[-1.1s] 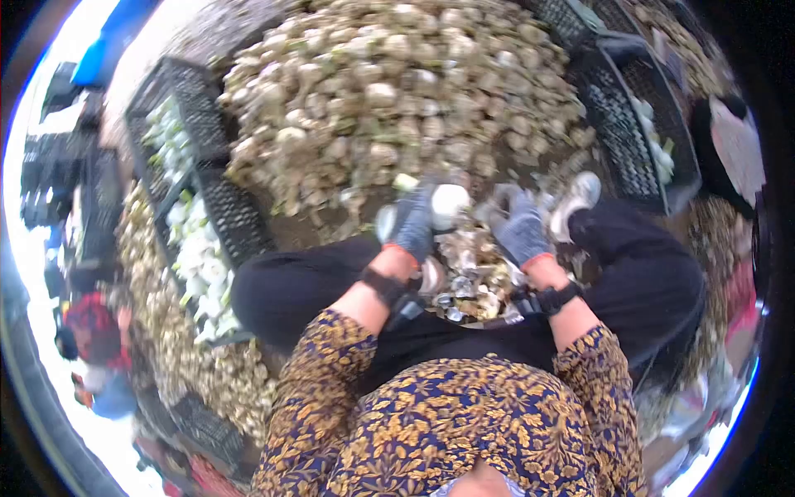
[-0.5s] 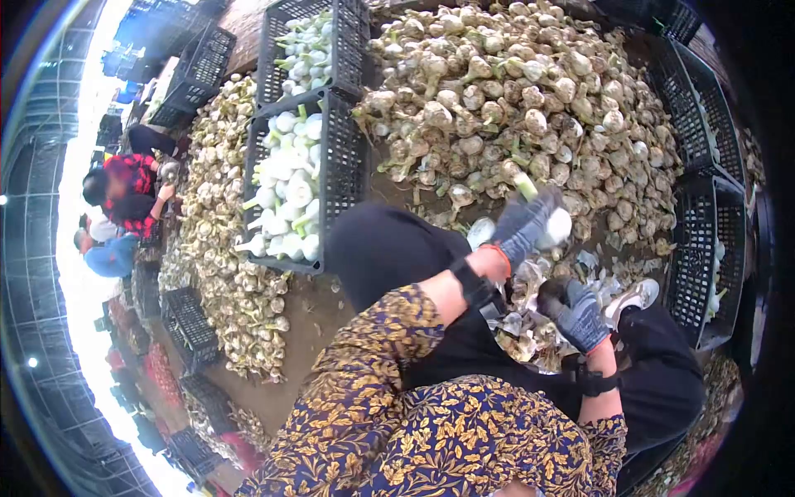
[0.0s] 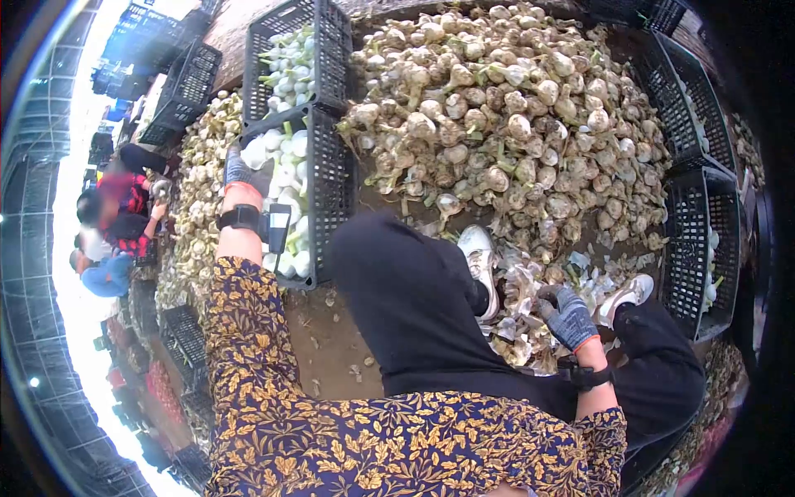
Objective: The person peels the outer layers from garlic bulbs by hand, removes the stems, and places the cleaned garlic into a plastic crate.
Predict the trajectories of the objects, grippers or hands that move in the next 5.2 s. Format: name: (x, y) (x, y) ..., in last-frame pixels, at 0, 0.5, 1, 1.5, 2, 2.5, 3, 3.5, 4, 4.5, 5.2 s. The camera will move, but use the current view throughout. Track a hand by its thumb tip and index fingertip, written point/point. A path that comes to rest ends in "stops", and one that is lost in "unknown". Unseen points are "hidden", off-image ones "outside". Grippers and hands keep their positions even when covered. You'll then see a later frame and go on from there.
peeled white garlic bulb: (256, 153) (274, 137) hidden hidden hidden hidden hidden hidden hidden hidden hidden
garlic bulb with green stem: (420, 127) (428, 110) (500, 139) (558, 244) (548, 241) (550, 242) (551, 253) (547, 249) (531, 229) (538, 267) (539, 261)
left hand: (240, 136)/(264, 130) (432, 140)/(426, 107) (518, 139)/(493, 143) (578, 251)/(571, 223) (563, 238)/(561, 220) (572, 248)/(558, 223) (561, 231)/(571, 244) (558, 231)/(560, 235) (535, 203)/(543, 207) (566, 241)/(564, 242) (552, 226)/(556, 236)
right hand: (543, 305)/(545, 294) (543, 296)/(546, 289) (540, 263)/(556, 239) (595, 258)/(581, 265) (573, 271)/(572, 269) (578, 264)/(577, 259) (580, 266)/(573, 260) (583, 263)/(585, 253) (585, 299)/(592, 293) (564, 260)/(555, 276) (581, 272)/(578, 262)

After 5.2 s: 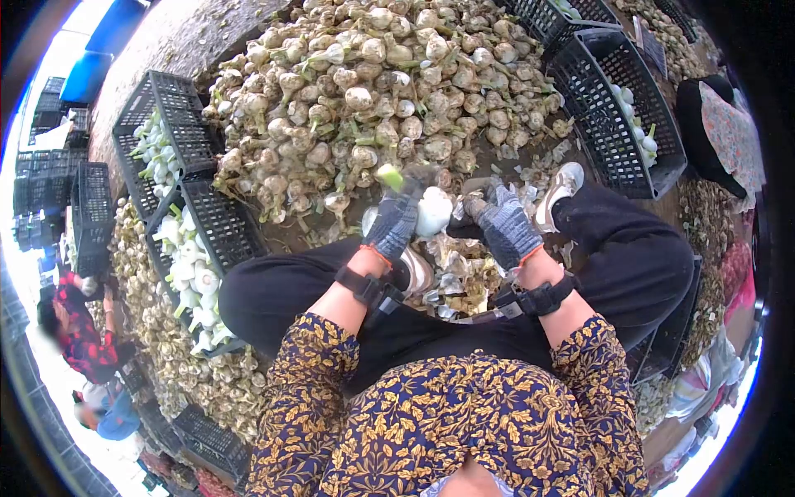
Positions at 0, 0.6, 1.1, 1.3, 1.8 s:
garlic bulb with green stem: (431, 211) (430, 213) (430, 206) (428, 203) (410, 199)
left hand: (413, 175)/(430, 180) (422, 184)/(427, 180) (419, 183)/(422, 183) (416, 180)/(420, 180) (394, 172)/(408, 169)
right hand: (469, 201)/(464, 194) (451, 210)/(455, 203) (470, 185)/(456, 192) (453, 198)/(451, 198) (492, 193)/(494, 184)

